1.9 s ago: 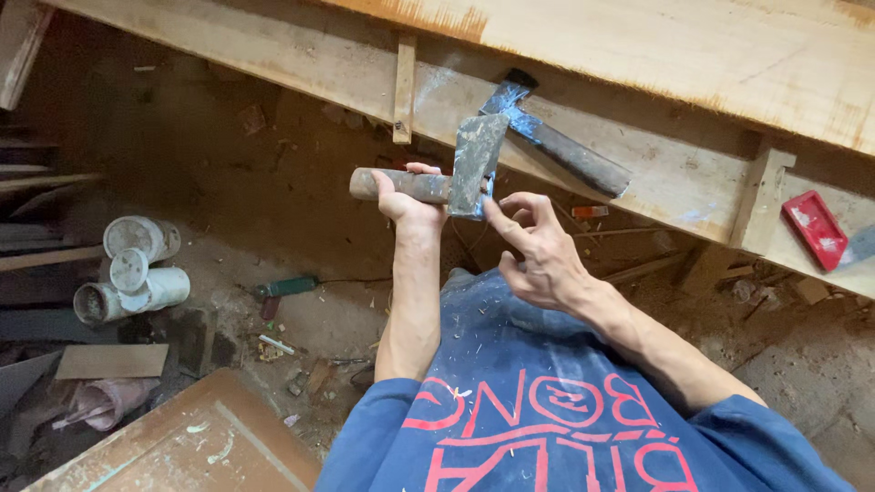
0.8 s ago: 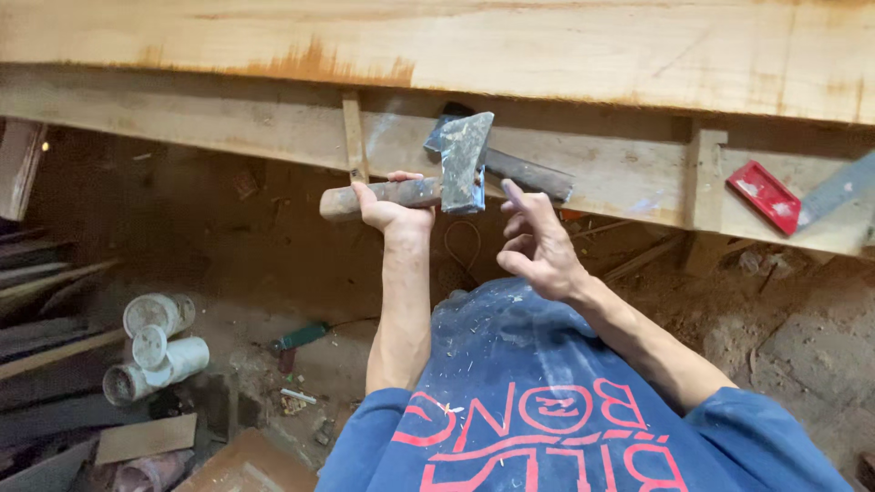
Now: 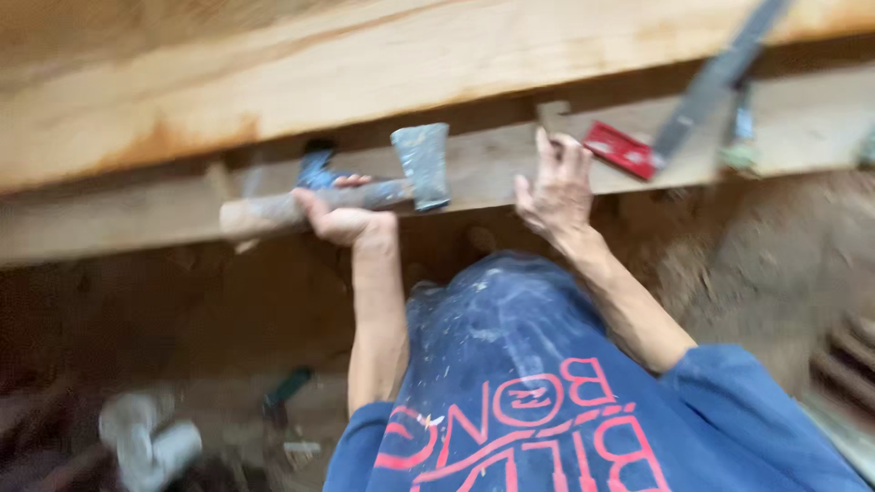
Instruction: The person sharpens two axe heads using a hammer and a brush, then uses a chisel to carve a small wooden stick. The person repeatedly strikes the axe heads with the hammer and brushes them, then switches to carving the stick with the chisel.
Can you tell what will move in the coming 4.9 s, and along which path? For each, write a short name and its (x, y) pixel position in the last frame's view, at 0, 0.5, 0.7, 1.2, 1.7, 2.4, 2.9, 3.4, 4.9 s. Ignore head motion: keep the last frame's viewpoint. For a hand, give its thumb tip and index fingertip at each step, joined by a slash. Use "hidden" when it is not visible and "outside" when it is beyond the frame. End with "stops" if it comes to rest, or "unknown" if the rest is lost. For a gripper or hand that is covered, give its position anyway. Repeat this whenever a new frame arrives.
grey hatchet with light wooden handle: (355, 197) (418, 141) (438, 133) (472, 137) (462, 166) (562, 139) (514, 128) (556, 135) (596, 132)
chisel with frayed green-wrapped handle: (741, 130) (741, 130) (741, 130) (741, 130) (741, 130) (741, 130) (741, 130) (739, 133) (823, 57)
left hand: (288, 196)/(331, 186) (362, 112)/(409, 123) (389, 107)/(431, 122) (403, 112)/(445, 124) (390, 143)/(434, 151) (506, 128)/(576, 147) (579, 156)/(539, 123) (604, 168)/(580, 126) (632, 170)/(563, 101)
right hand: (520, 178)/(542, 133) (534, 196)/(570, 176) (534, 213)/(578, 170) (573, 206)/(613, 165) (566, 216)/(611, 182) (538, 194)/(570, 147) (545, 171)/(549, 140) (723, 171)/(750, 141) outside

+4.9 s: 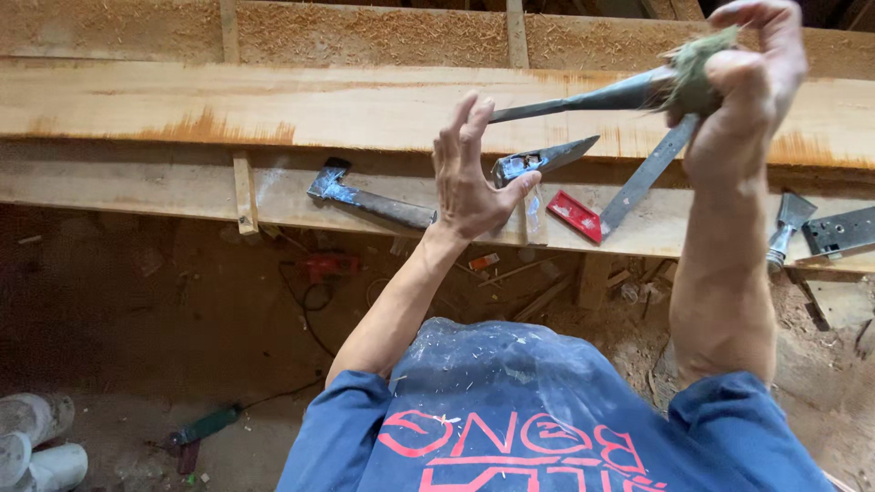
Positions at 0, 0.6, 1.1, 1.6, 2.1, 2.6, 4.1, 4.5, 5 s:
blue-stained hatchet with dark handle: (366, 202) (366, 202) (366, 202) (371, 196) (383, 228) (532, 283) outside outside outside
chisel with frayed green-wrapped handle: (629, 93) (569, 112) (517, 111) (260, 156) (277, 145) (436, 95) (624, 92) (613, 84) (603, 89)
left hand: (538, 179)/(485, 104) (544, 176)/(493, 100) (542, 137)/(511, 71) (267, 135)/(283, 146) (311, 131)/(297, 109) (498, 66)/(494, 64) (707, 114)/(654, 110) (688, 110)/(656, 95) (679, 111)/(646, 103)
right hand: (724, 60)/(725, 25) (629, 98)/(644, 65) (569, 104)/(598, 62) (391, 217)/(390, 183) (390, 260)/(392, 249) (516, 317)/(524, 293) outside outside outside

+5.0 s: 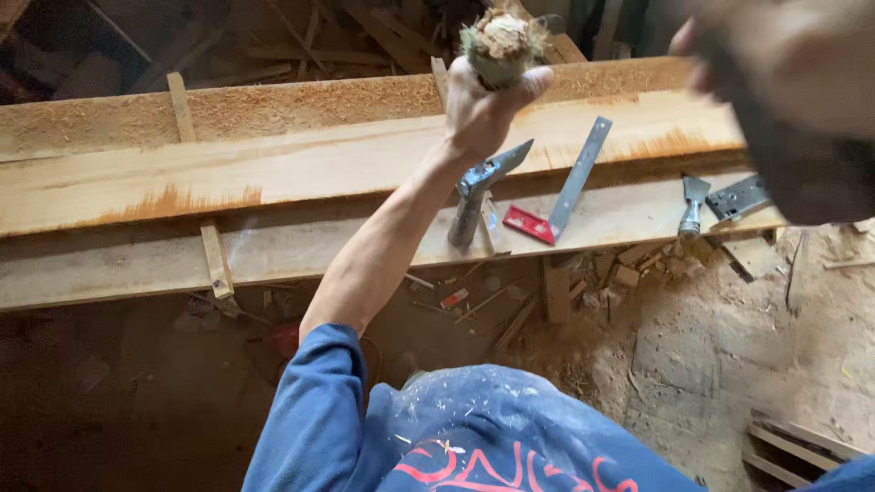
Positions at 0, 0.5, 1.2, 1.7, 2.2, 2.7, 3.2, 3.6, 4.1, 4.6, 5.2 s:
blue-stained hatchet with dark handle: (772, 123) (750, 123) (560, 190) (546, 219) (540, 211) (586, 171) (646, 131) (707, 128) (739, 50) (714, 68) (577, 220)
chisel with frayed green-wrapped handle: (495, 71) (501, 67) (491, 86) (501, 102) (497, 80) (501, 85) (511, 80) (522, 64) (518, 37) (498, 57) (521, 96)
left hand: (546, 74)/(528, 82) (547, 83)/(534, 84) (544, 93)/(525, 96) (547, 104)/(534, 95) (553, 88)/(536, 79) (555, 97)/(535, 93) (565, 91)/(540, 97) (568, 81)/(556, 70) (569, 48)/(553, 43) (549, 57)/(538, 54) (567, 102)/(560, 91)
right hand: (643, 44)/(640, 26) (629, 104)/(627, 39) (539, 187)/(547, 148) (517, 198)/(529, 157) (518, 204)/(522, 162) (566, 167)/(570, 123) (626, 132)/(645, 56) (652, 86)/(649, 32) (672, 34)/outside (652, 64)/outside (532, 188)/(538, 135)

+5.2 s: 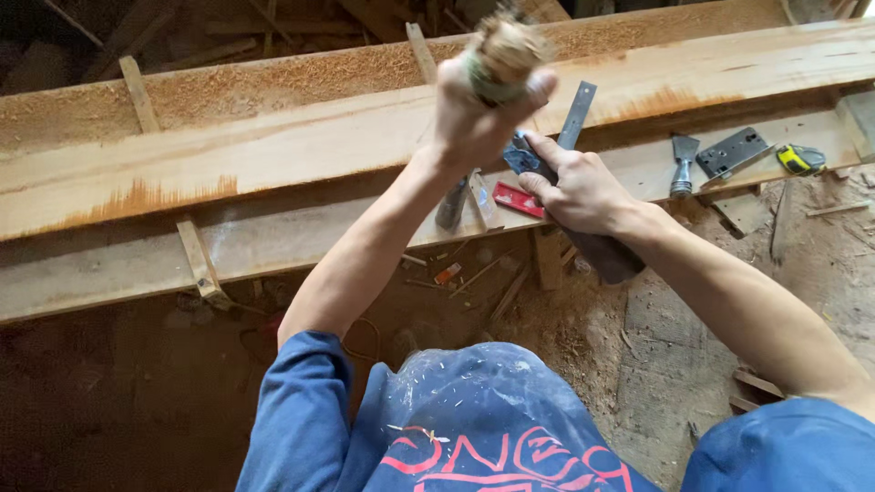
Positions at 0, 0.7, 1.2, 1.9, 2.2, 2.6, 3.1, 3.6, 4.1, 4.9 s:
blue-stained hatchet with dark handle: (563, 202) (546, 199) (539, 194) (526, 197) (528, 192) (523, 192) (535, 198) (539, 206) (538, 212) (645, 97)
chisel with frayed green-wrapped handle: (496, 77) (476, 77) (448, 146) (431, 163) (427, 156) (420, 145) (442, 61) (470, 65) (481, 63) (473, 51)
left hand: (545, 80)/(536, 68) (535, 71)/(518, 86) (485, 189)/(444, 112) (441, 178)/(433, 131) (437, 171)/(434, 148) (445, 158)/(430, 132) (499, 67)/(479, 62) (523, 91)/(504, 73) (528, 94)/(509, 89) (525, 74)/(504, 78)
right hand: (516, 172)/(518, 116) (518, 189)/(523, 144) (509, 187)/(519, 140) (503, 193)/(511, 147) (504, 189)/(512, 138) (505, 197)/(509, 144) (509, 199)/(517, 147) (511, 203)/(519, 150) (510, 209)/(521, 157) (609, 76)/outside

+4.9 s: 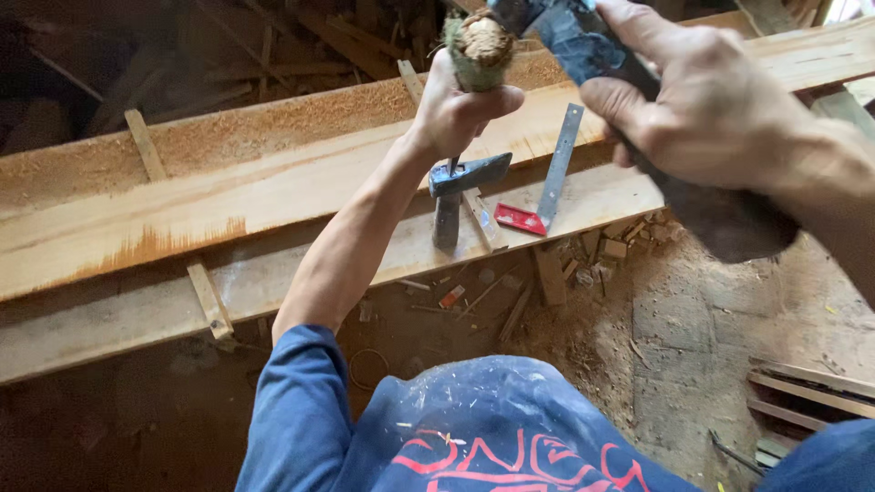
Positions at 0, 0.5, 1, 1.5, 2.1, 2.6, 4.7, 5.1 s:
grey hatchet with light wooden handle: (451, 195) (451, 195) (451, 195) (451, 195) (451, 195) (451, 195) (393, 315) (342, 327)
blue-stained hatchet with dark handle: (636, 109) (628, 101) (646, 93) (763, 88) (611, 113) (511, 217) (514, 239) (514, 239)
chisel with frayed green-wrapped handle: (473, 77) (472, 70) (474, 70) (480, 82) (461, 81) (435, 93) (498, 175) (450, 240)
left hand: (522, 95)/(502, 100) (516, 86)/(501, 92) (516, 93)/(505, 94) (519, 89)/(500, 97) (509, 93)/(497, 91) (484, 91)/(466, 102) (394, 320)/(391, 307) (353, 324)/(347, 315)
right hand: (602, 92)/(596, 7) (617, 84)/(613, 25) (580, 94)/(569, 17) (569, 105)/(551, 23) (578, 118)/(575, 37) (498, 197)/(500, 205) (522, 154)/(523, 147) (464, 214)/(471, 214)

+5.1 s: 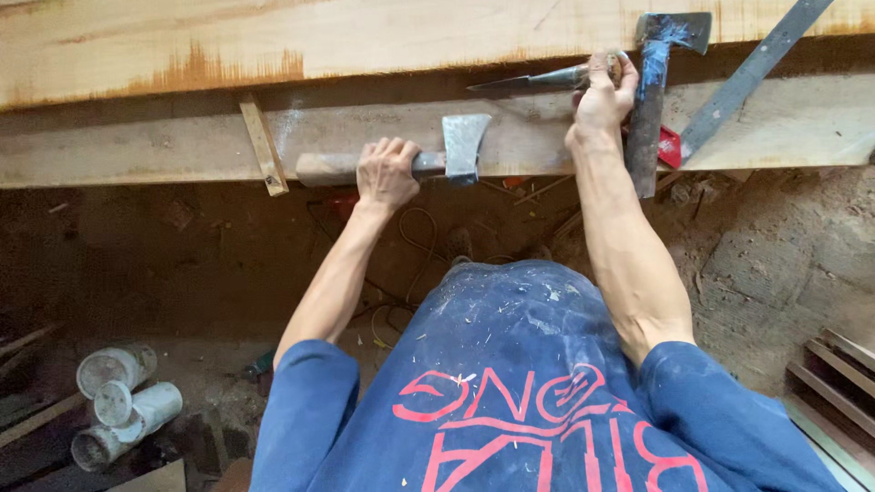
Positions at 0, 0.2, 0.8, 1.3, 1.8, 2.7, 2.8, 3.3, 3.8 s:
grey hatchet with light wooden handle: (406, 163) (399, 152) (377, 170) stops
chisel with frayed green-wrapped handle: (563, 78) (567, 89) (484, 120) stops
small wooden stick: hidden hidden hidden hidden (308, 441) (308, 441) (308, 441) (308, 441) (296, 399)
left hand: (419, 163)/(414, 152) (424, 172)/(409, 142) (371, 211)/(371, 207) (348, 402)/(351, 399) (366, 439)/(355, 451) (250, 447)/(245, 457) (238, 444)/(236, 451) (256, 413)/(266, 416) (245, 434)/(242, 448)
right hand: (607, 50)/(615, 50) (594, 74)/(608, 66) (499, 152)/(508, 140) (380, 307)/(382, 304) (333, 366)/(316, 348) (205, 431)/(205, 427) (221, 421)/(222, 418) (272, 404)/(266, 403) (211, 451)/(210, 443)

